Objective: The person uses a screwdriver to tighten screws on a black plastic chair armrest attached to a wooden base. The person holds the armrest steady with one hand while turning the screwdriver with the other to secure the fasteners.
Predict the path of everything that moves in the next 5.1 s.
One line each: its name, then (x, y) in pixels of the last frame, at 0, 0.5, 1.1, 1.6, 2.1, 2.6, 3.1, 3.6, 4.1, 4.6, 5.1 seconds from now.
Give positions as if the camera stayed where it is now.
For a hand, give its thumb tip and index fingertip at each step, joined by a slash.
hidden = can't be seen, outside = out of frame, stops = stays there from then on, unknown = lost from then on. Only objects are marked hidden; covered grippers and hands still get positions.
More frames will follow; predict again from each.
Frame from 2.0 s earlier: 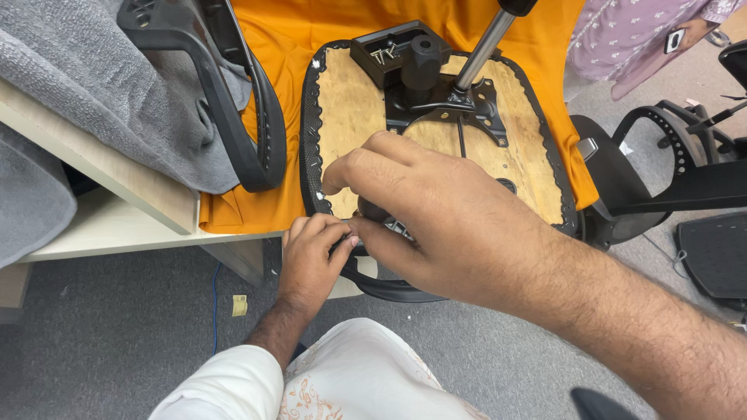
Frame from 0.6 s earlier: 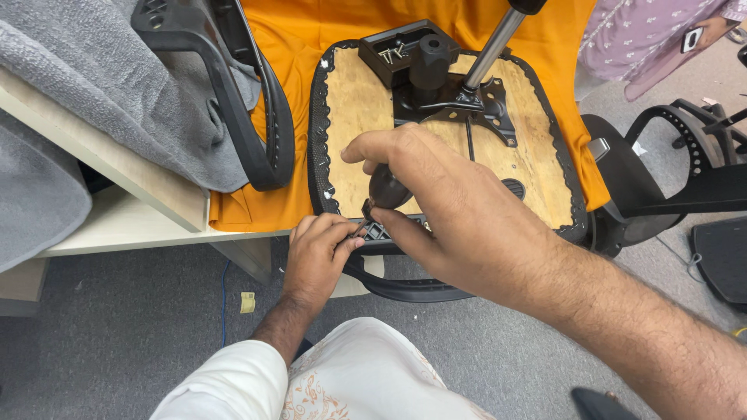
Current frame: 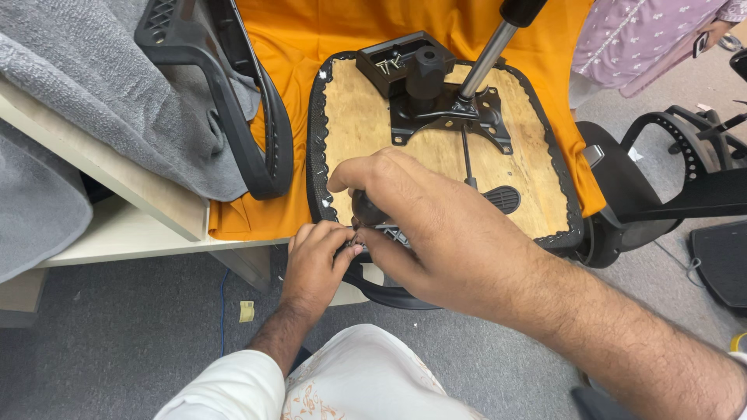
black-handled screwdriver: (368, 210) (369, 210) (367, 209) (368, 209) (370, 207) (370, 206) (369, 205) (373, 200) (403, 184) (390, 197) (389, 228)
right hand: (364, 241)/(340, 184) (363, 241)/(343, 179) (363, 241)/(340, 179) (362, 242)/(339, 178) (365, 239)/(341, 175) (365, 238)/(342, 175) (365, 237)/(342, 174) (363, 224)/(348, 170) (403, 193)/(401, 138) (409, 208)/(385, 176) (408, 244)/(390, 230)

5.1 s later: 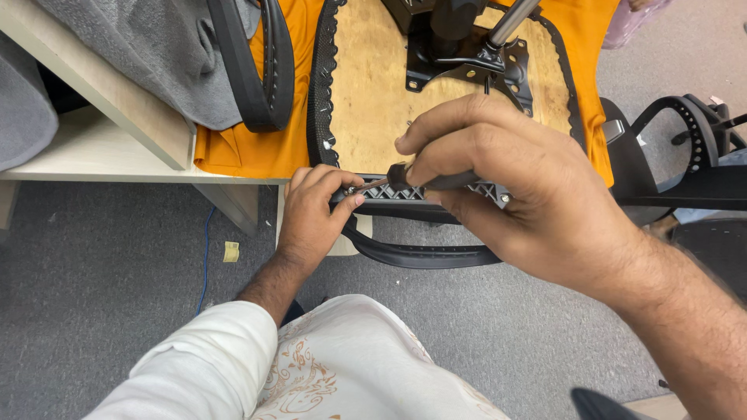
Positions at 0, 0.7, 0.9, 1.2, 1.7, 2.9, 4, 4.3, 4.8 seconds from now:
black-handled screwdriver: (418, 177) (415, 167) (421, 153) (439, 142) (429, 162) (398, 185) (399, 173) (414, 176) (501, 140)
left hand: (360, 199)/(357, 184) (358, 198)/(356, 185) (357, 198)/(355, 185) (357, 198)/(355, 185) (359, 198)/(354, 187) (352, 203)/(352, 185) (354, 197)/(346, 183) (360, 204)/(357, 195) (365, 202)/(345, 198)
right hand: (436, 199)/(421, 179) (404, 193)/(401, 124) (395, 172)/(413, 104) (415, 160)/(448, 92) (425, 184)/(442, 135) (375, 211)/(395, 160) (387, 229)/(360, 186) (397, 206)/(389, 150) (497, 151)/(509, 104)

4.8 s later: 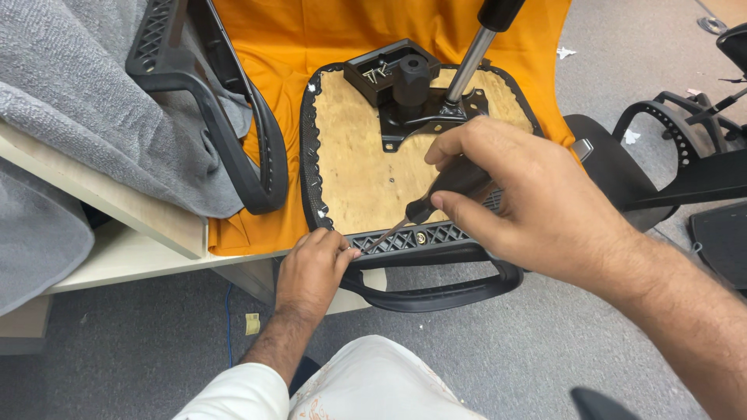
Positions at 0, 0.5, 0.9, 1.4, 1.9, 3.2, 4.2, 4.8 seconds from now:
black-handled screwdriver: (442, 192) (437, 192) (434, 193) (427, 200) (415, 185) (405, 186) (361, 247) (371, 242)
left hand: (358, 253)/(341, 253) (361, 257)/(342, 225) (356, 252)/(339, 232) (359, 252)/(342, 232) (359, 252)/(352, 238) (353, 249)/(353, 240) (347, 249)/(346, 237) (348, 251)/(348, 237)
right hand: (443, 202)/(442, 164) (435, 203)/(441, 173) (430, 203)/(434, 174) (427, 223)/(416, 177) (422, 193)/(430, 144) (391, 195)/(409, 153) (352, 273)/(328, 204) (353, 260)/(361, 204)

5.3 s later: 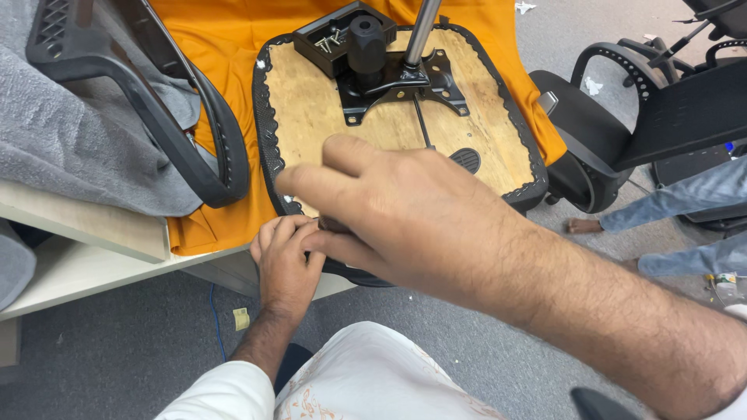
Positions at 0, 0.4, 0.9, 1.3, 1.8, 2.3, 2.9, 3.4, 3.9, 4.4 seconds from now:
black-handled screwdriver: (331, 223) (321, 217) (336, 214) (334, 193) (339, 191) (308, 230) (396, 172) (390, 176) (383, 160) (370, 160)
right hand: (313, 251)/(296, 190) (313, 238)/(259, 176) (311, 242)/(279, 172) (308, 219)/(294, 169) (323, 221)/(327, 160) (303, 255)/(287, 217) (389, 183)/(380, 137) (384, 192)/(374, 142) (377, 178)/(369, 125) (362, 188)/(355, 123)

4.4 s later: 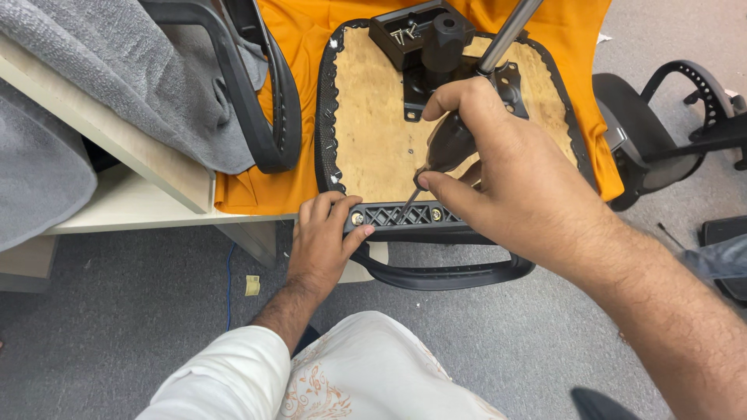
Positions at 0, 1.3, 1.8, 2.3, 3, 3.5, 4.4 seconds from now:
black-handled screwdriver: (444, 152) (451, 148) (432, 158) (414, 206) (396, 220) (385, 211) (374, 208)
left hand: (371, 230)/(356, 200) (368, 223)/(361, 209) stops
right hand: (428, 178)/(439, 111) (444, 157)/(470, 91) (424, 175)/(446, 116) (426, 233)/(411, 202) (392, 241)/(369, 203) (399, 224)/(357, 194) (393, 232)/(398, 200)

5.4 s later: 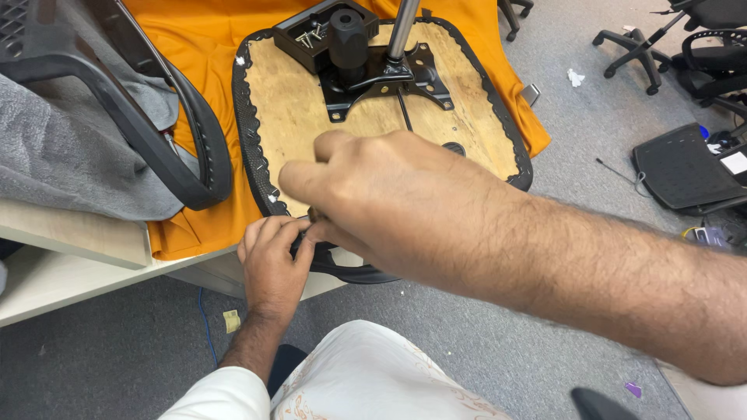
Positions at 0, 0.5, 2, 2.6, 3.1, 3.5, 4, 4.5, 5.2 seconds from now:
black-handled screwdriver: (317, 216) (324, 226) (311, 236) (322, 226) (295, 235) (304, 224) (296, 237) (298, 235) (419, 79)
left hand: (315, 236)/(307, 226) (309, 242)/(308, 228) (314, 243)/(295, 221) (309, 239)/(305, 228) (308, 245)/(295, 214) (306, 233)/(298, 216) (299, 235)/(295, 223) (301, 235)/(298, 215) (304, 235)/(294, 228)
right hand: (321, 242)/(317, 195) (313, 247)/(311, 207) (307, 245)/(300, 235) (324, 244)/(300, 214) (293, 252)/(278, 233) (308, 247)/(269, 206) (299, 254)/(278, 228) (287, 236)/(288, 233) (424, 43)/(427, 46)

